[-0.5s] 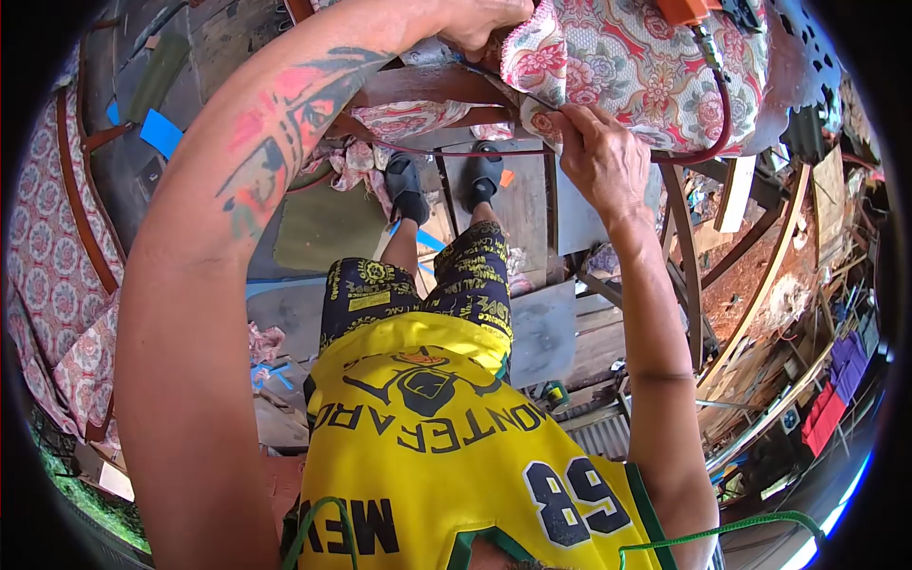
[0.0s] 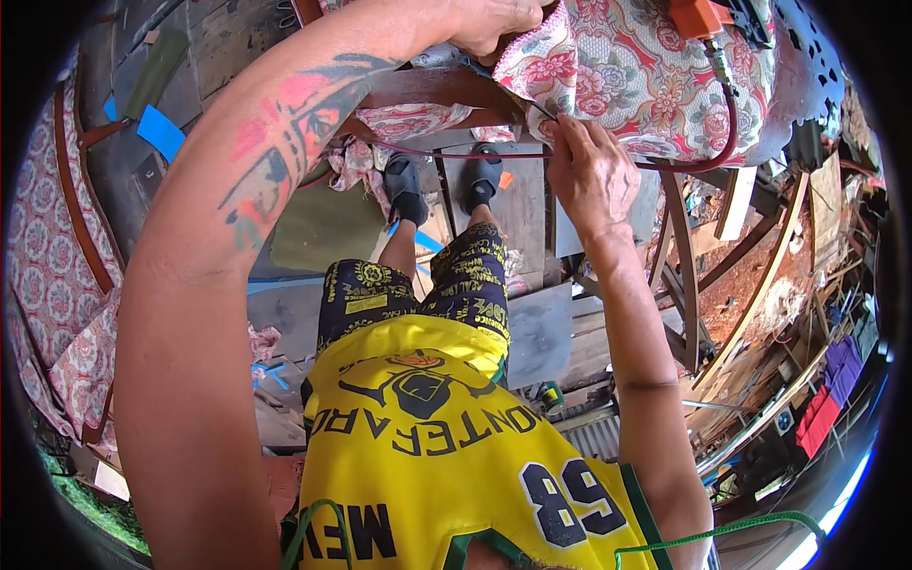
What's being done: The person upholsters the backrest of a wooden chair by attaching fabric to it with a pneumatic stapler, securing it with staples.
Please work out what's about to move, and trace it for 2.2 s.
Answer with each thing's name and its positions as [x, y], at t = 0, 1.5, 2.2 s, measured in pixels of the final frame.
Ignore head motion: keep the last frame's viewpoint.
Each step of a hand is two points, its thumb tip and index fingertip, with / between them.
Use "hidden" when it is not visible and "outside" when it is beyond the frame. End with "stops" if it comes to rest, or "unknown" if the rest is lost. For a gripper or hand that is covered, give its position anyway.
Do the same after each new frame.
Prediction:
floral upholstery fabric: [613, 74] [613, 56] outside
metal scissors: [547, 113] [505, 114] [619, 59]
left hand: [482, 36]/[500, 12] [526, 35]/[519, 19] [529, 59]/[535, 32]
right hand: [560, 130]/[562, 125] [508, 134]/[504, 152] [620, 109]/[610, 107]

